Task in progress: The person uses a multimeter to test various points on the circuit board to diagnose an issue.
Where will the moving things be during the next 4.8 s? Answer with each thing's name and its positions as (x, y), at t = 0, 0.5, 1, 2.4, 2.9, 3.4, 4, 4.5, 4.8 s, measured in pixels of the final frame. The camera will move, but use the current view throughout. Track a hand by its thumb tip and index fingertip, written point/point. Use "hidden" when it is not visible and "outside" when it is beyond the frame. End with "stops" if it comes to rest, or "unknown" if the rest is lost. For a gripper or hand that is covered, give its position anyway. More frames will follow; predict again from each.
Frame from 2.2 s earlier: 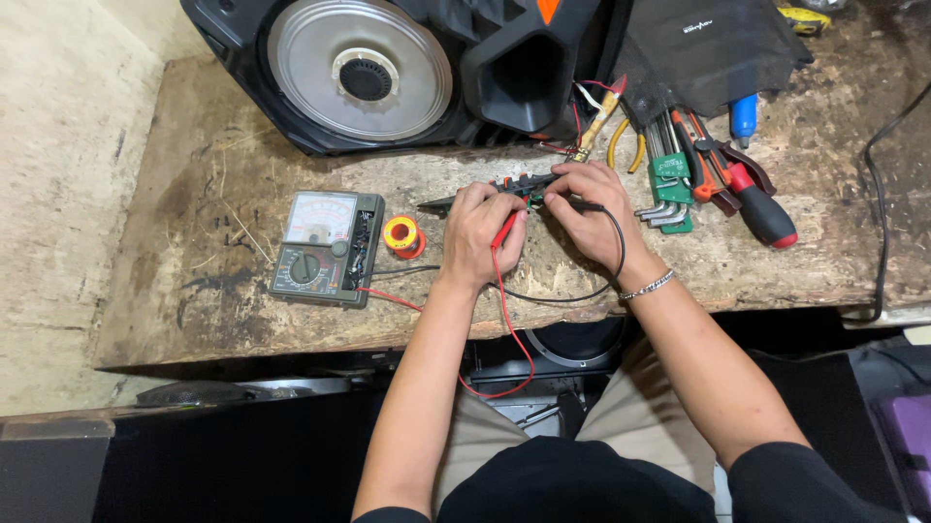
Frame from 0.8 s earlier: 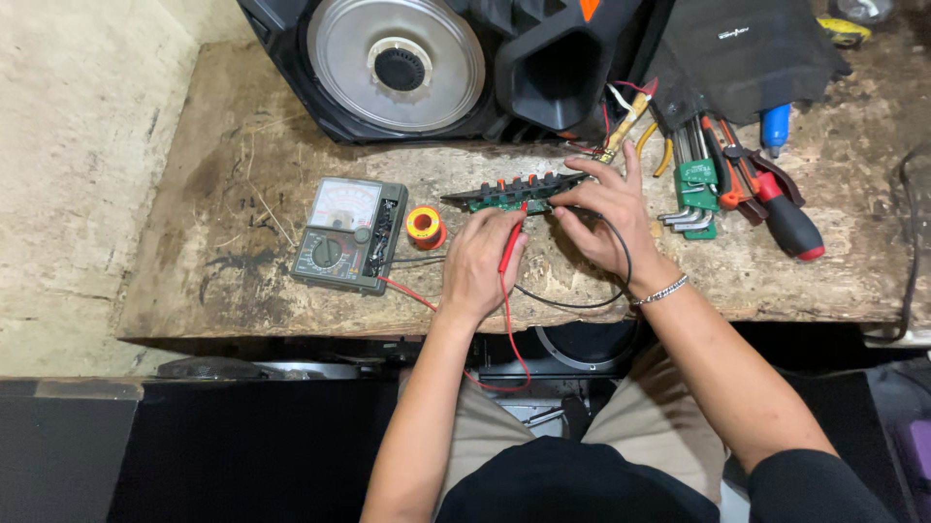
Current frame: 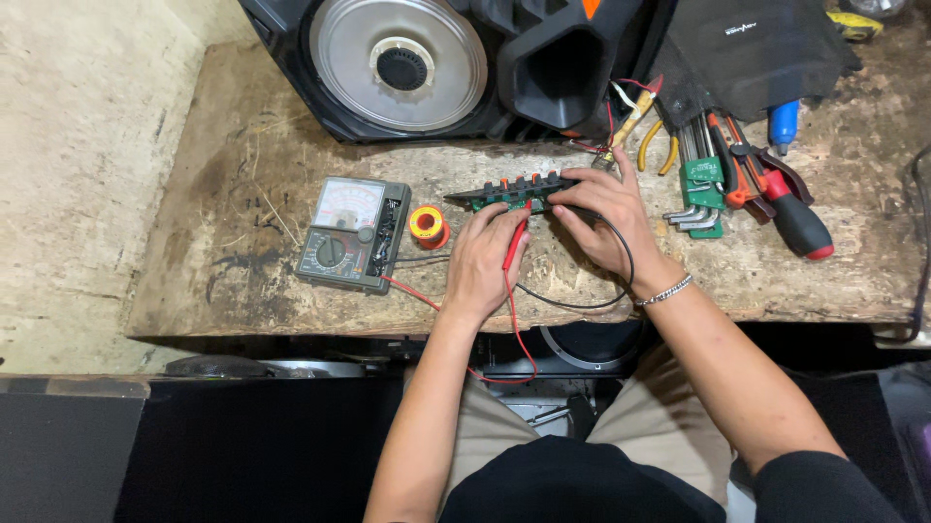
red multimeter probe: (515, 241) (513, 241) (514, 242) (514, 244) (514, 242) (515, 244) (513, 243) (515, 265) (606, 426)
black multimeter probe: (580, 211) (581, 210) (581, 208) (582, 210) (582, 210) (578, 212) (580, 212) (618, 187) (649, 146)
left hand: (528, 234)/(528, 213) (523, 235)/(525, 212) (527, 238)/(527, 216) (526, 237)/(527, 217) (524, 235)/(526, 213) (525, 238)/(527, 215) (523, 237)/(525, 216) (524, 256)/(535, 237) (521, 263)/(520, 240)
right hand: (554, 207)/(550, 202) (554, 206)/(551, 202) (555, 205)/(551, 200) (555, 205)/(551, 201) (554, 206)/(550, 202) (551, 208)/(546, 201) (553, 208)/(552, 204) (595, 184)/(592, 182) (653, 160)/(643, 123)

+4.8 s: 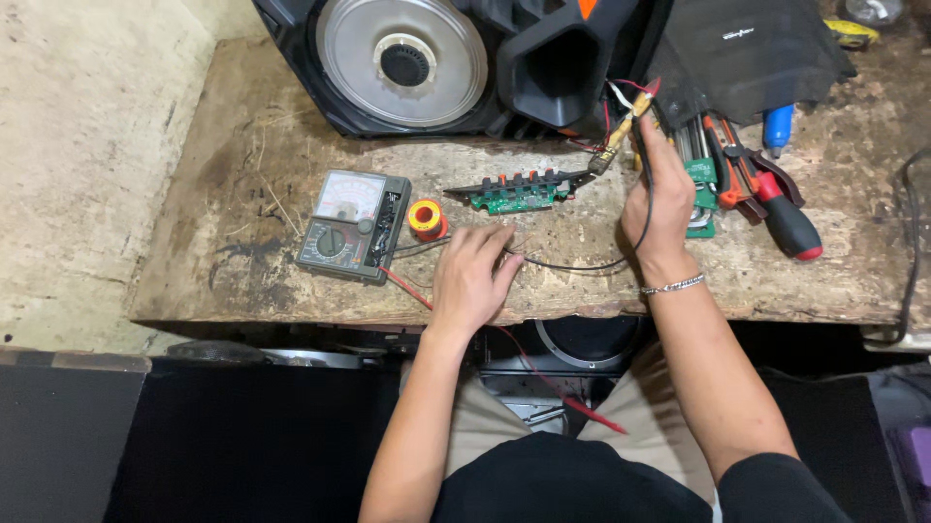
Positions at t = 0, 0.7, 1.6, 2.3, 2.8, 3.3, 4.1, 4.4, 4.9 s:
black multimeter probe: (640, 142) (629, 209) stops
yellow and orange solder spool: (426, 219) (426, 219) (426, 219) (426, 219) (426, 219) (427, 209) (510, 273) stops
orange soldering iron: hidden outside hidden hidden hidden hidden (678, 217) (669, 247) (656, 250)
yellow-handled pliers: (652, 140) (652, 140) (697, 137) (658, 122) stops
left hand: (515, 255)/(515, 233) (501, 206)/(507, 200) (508, 211)/(508, 205) (498, 224)/(497, 221) (494, 220)/(493, 215) (453, 212)/(425, 180) (518, 263)/(513, 253) (514, 258)/(507, 259) (511, 255)/(508, 257)
right hand: (645, 157)/(636, 121) (664, 187)/(658, 170) (734, 138)/(715, 138) (752, 65)/(747, 57) unknown

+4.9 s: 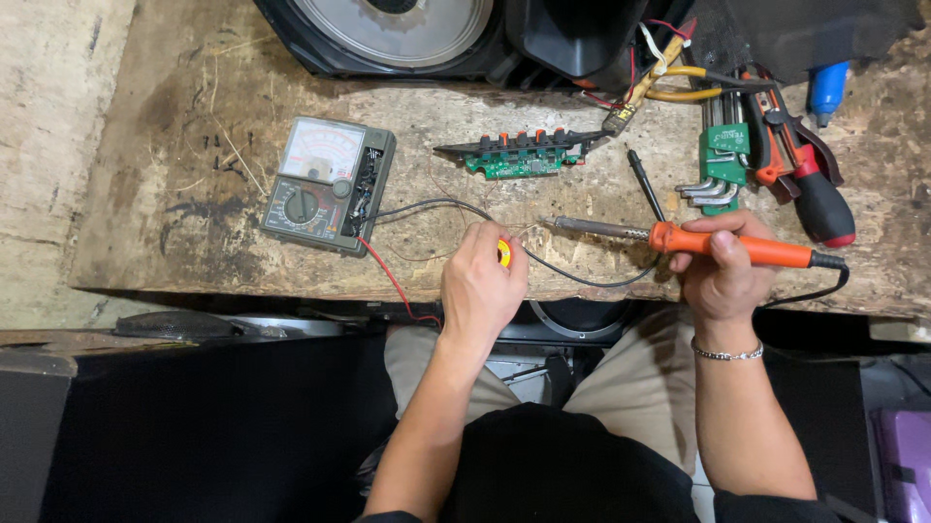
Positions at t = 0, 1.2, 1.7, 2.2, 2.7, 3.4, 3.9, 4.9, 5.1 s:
yellow and orange solder spool: (505, 254) (508, 253) (395, 166) (396, 177) stops
orange soldering iron: (672, 238) (668, 243) (829, 252) outside (771, 218) (731, 212) (694, 237) (666, 234) (666, 234)
left hand: (511, 241)/(506, 243) (511, 243)/(507, 245) (420, 159)/(379, 132) (525, 231)/(520, 219) (526, 166)/(524, 157) (543, 167)/(539, 168) (553, 173)/(546, 174) (543, 180)/(539, 178) (541, 180)/(540, 176)
right hand: (719, 234)/(696, 232) (716, 237)/(693, 234) (876, 303)/(865, 263) outside (841, 221)/(800, 226) (762, 247)/(759, 221) (724, 258)/(720, 236) (688, 253)/(689, 231) (689, 254)/(688, 232)

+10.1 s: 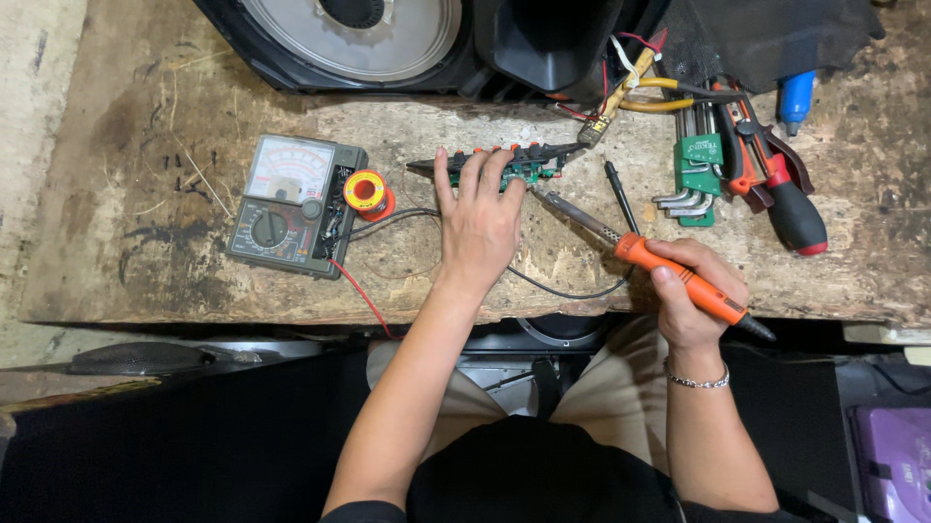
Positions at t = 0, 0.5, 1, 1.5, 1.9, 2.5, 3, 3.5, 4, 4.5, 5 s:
orange soldering iron: (637, 250) (635, 249) (635, 247) (635, 248) (646, 249) (646, 249) (650, 251) (660, 246) (642, 244) (639, 249) (630, 249)
left hand: (511, 192)/(519, 186) (511, 192)/(520, 187) (511, 192)/(521, 186) (511, 191)/(521, 186) (511, 192)/(521, 186) (514, 190)/(520, 185) (520, 188)/(518, 181) (523, 163)/(519, 157) (520, 162)/(515, 160) (516, 183)/(514, 180) (514, 182)/(513, 182)
right hand: (653, 268)/(654, 249) (655, 266)/(654, 248) (655, 266)/(654, 247) (654, 266)/(653, 248) (670, 268)/(667, 246) (667, 269)/(667, 247) (678, 273)/(675, 249) (691, 271)/(686, 243) (663, 272)/(666, 245) (660, 274)/(662, 250) (647, 270)/(646, 248)

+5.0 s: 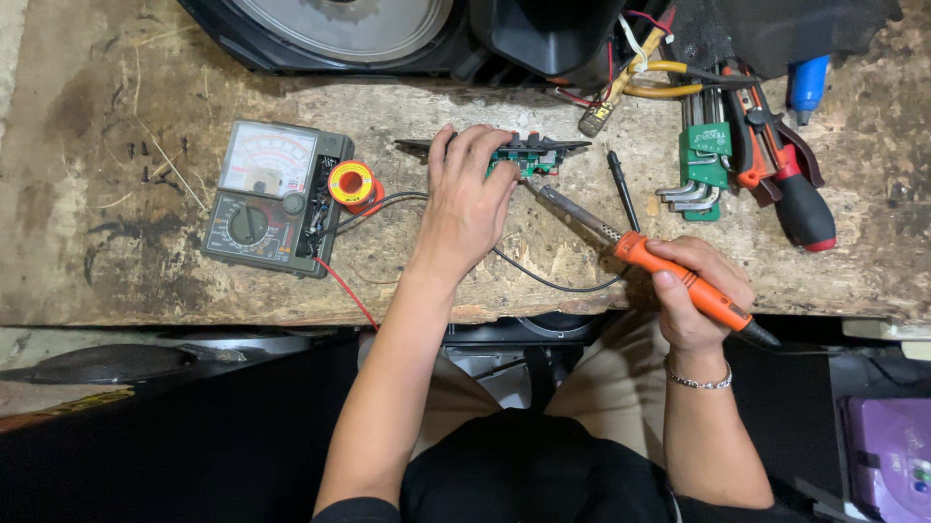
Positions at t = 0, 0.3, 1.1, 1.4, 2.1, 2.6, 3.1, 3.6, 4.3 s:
yellow and orange solder spool: (354, 186) (354, 186) (354, 186) (354, 186) (354, 186) (347, 191) (400, 239) (506, 226) (494, 229)
orange soldering iron: (637, 250) (637, 250) (642, 250) (675, 253) (686, 249) (682, 249) (669, 249) (653, 247) (655, 250)
left hand: (514, 177)/(513, 176) (516, 178)/(514, 175) (515, 177)/(516, 174) (522, 211)/(513, 197) (553, 493)/(547, 462) (366, 181)/(336, 170) (406, 218)/(393, 208) (513, 210)/(503, 203) (501, 205)/(493, 202)
right hand: (655, 274)/(654, 248) (658, 272)/(656, 248) (663, 273)/(661, 249) (708, 280)/(701, 248) (731, 278)/(717, 249) (723, 276)/(711, 245) (705, 274)/(695, 246) (689, 266)/(683, 234) (667, 280)/(675, 253)

